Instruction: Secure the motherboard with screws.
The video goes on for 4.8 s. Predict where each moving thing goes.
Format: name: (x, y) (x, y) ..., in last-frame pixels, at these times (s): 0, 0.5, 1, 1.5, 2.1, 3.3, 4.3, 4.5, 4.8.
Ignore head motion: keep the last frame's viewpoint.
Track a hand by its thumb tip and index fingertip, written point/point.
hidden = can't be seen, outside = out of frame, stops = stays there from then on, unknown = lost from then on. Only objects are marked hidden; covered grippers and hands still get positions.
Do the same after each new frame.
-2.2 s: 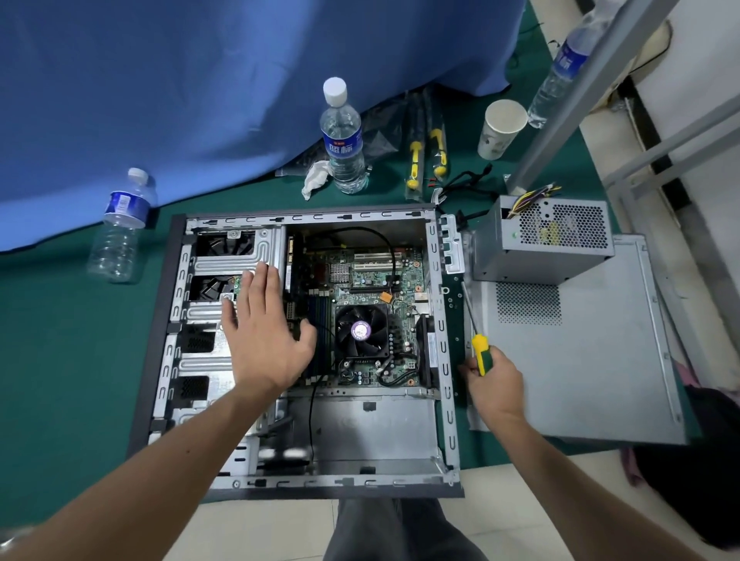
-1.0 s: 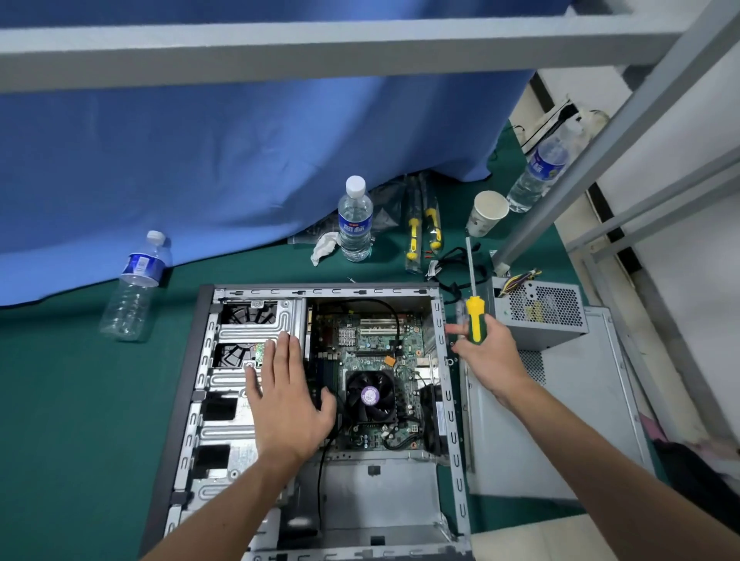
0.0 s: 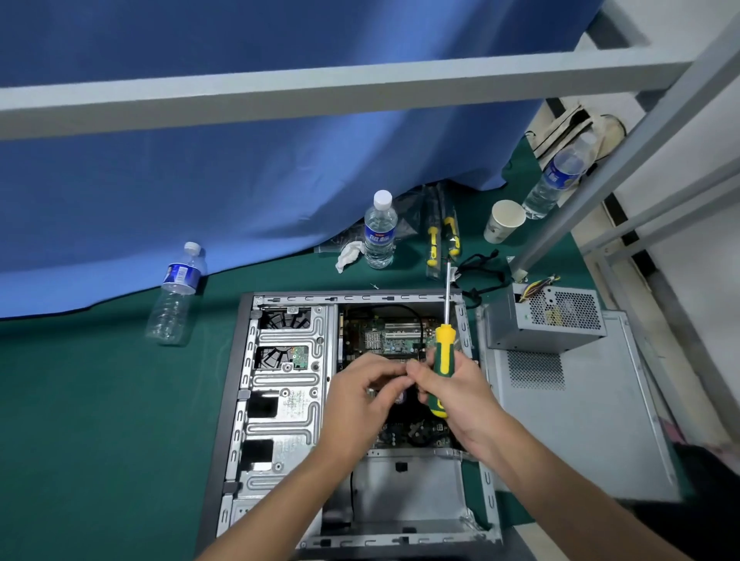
green and yellow screwdriver: (445, 335) (444, 362) (438, 396) (450, 396) (454, 404) (419, 354) (455, 316) stops
small silver screw: hidden (381, 359) (350, 358) (354, 368) (371, 408) hidden hidden hidden hidden
left hand: (407, 380)/(411, 370) (378, 365)/(384, 358) (349, 366)/(352, 355) (350, 374)/(357, 366) (367, 413)/(372, 409) (391, 401)/(387, 401) (435, 350)/(435, 348) (433, 354)/(430, 351) (435, 354)/(429, 352)
right hand: (404, 365)/(423, 365) (440, 382)/(436, 351) (448, 414)/(433, 375) (460, 411)/(442, 377) (473, 413)/(449, 389) (440, 311)/(430, 290) (454, 295)/(444, 286) (449, 302)/(440, 294) (451, 301)/(441, 297)

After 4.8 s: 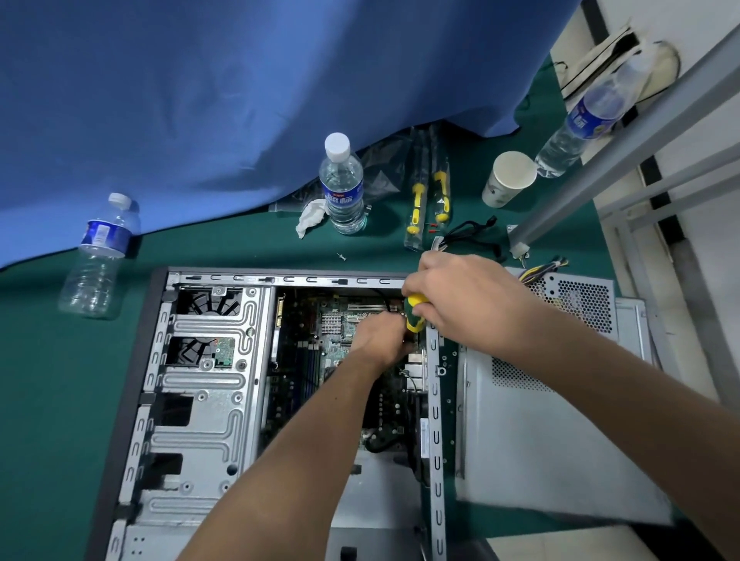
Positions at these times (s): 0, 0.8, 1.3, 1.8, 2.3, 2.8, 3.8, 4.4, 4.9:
green and yellow screwdriver: (414, 323) (411, 330) (408, 333) (394, 334) hidden hidden hidden (402, 339) (402, 342)
left hand: (404, 343)/(395, 343) (400, 345)/(395, 342) (341, 373)/(353, 348) (262, 376)/(248, 332) stops
right hand: (411, 296)/(401, 288) (423, 315)/(398, 310) (419, 297)/(420, 307) (418, 304)/(411, 317) (397, 318)/(401, 307) (398, 328)/(395, 310) (402, 317)/(412, 322) (422, 320)/(393, 299) (416, 323)/(385, 307)

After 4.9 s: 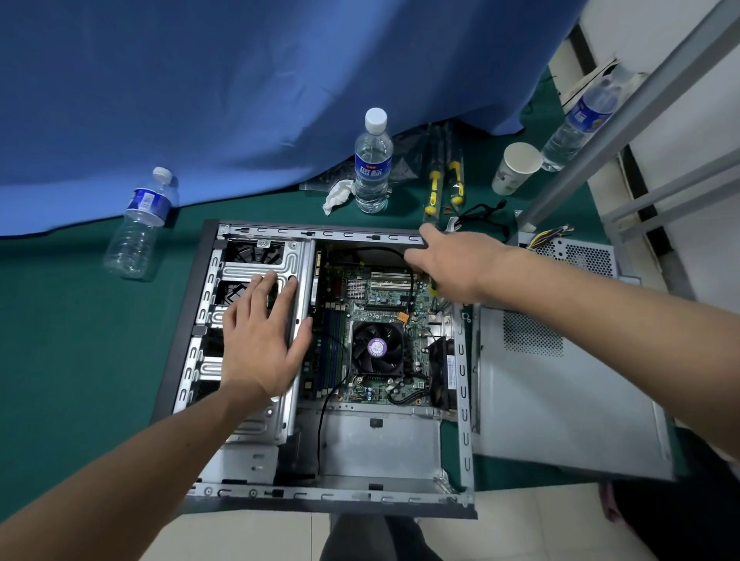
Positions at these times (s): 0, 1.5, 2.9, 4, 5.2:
right hand: (448, 267)/(418, 257) (443, 271)/(413, 268) (437, 276)/(421, 268) (442, 275)/(424, 270) (418, 269)/(431, 269)

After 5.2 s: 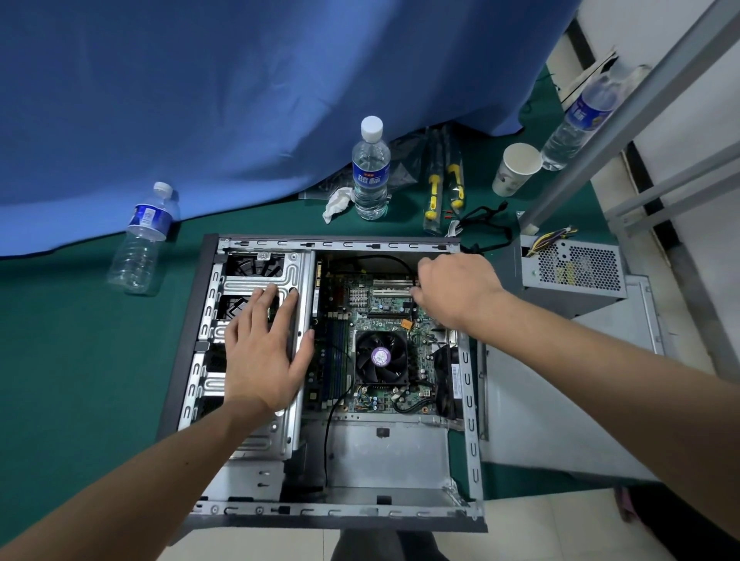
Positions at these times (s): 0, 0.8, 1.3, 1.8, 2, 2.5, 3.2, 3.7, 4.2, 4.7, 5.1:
green and yellow screwdriver: hidden (475, 267) (506, 394) (489, 395) (499, 394) (512, 383) (479, 415) (469, 440) (481, 429) (482, 423) (472, 439)
small silver screw: hidden hidden hidden hidden hidden hidden hidden (362, 414) (346, 392) (353, 400) (357, 406)
left hand: (305, 330)/(290, 295) (305, 329)/(290, 296) (304, 328)/(289, 295) (306, 329)/(290, 295) (305, 329)/(289, 296) (318, 331)/(294, 291) (435, 450)/(450, 454) (364, 417)/(365, 414) (346, 403)/(340, 399) (344, 405)/(347, 398) (351, 408)/(354, 406)
right hand: (419, 277)/(432, 277) (488, 320)/(484, 293) (490, 408)/(494, 424) (481, 405)/(481, 415) (490, 398)/(492, 414) (481, 393)/(485, 403) (437, 427)/(433, 434) (437, 452)/(483, 480) (459, 435)/(507, 458) (478, 429)/(506, 436) (499, 470)/(462, 420)

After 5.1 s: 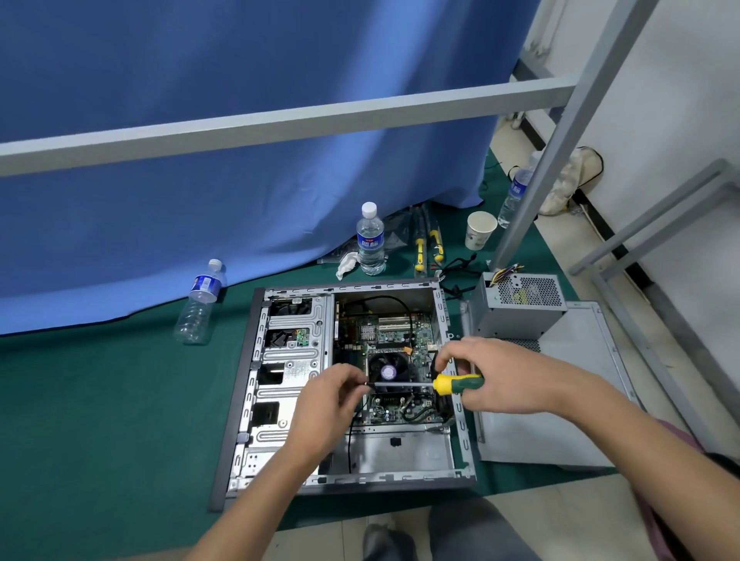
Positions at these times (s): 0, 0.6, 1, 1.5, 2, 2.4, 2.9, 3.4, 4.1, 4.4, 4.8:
green and yellow screwdriver: (443, 384) (437, 381) (438, 382) (432, 381) (432, 380) (432, 382) (431, 380) (427, 387) (423, 396) hidden hidden
left hand: (366, 387)/(368, 383) (399, 420)/(398, 418) (416, 436)/(417, 424) (421, 430)/(424, 421) (426, 431)/(429, 418) (426, 432)/(428, 419) (422, 429)/(425, 424) (381, 403)/(392, 385) (324, 389)/(313, 364) stops
right hand: (460, 399)/(436, 374) (446, 374)/(440, 363) (432, 370)/(431, 364) (415, 381)/(416, 373) (418, 389)/(416, 377) (424, 397)/(415, 383) (425, 397)/(417, 381) (413, 383)/(426, 381) (427, 373)/(419, 372) (426, 383)/(411, 373) (408, 394)/(412, 377)

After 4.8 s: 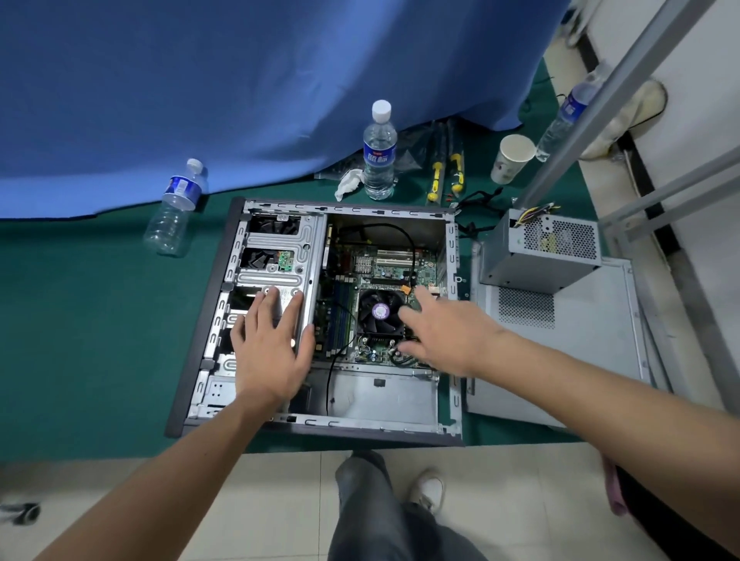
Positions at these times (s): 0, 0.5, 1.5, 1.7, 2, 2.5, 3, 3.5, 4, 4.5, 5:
right hand: (402, 338)/(409, 320) (426, 336)/(417, 326) (436, 327)/(417, 325) (421, 331)/(421, 321) (427, 329)/(424, 324) (422, 329)/(420, 328) (425, 327)/(427, 328) (422, 339)/(424, 338) (414, 339)/(427, 336) (415, 340)/(421, 331) (418, 343)/(415, 325)

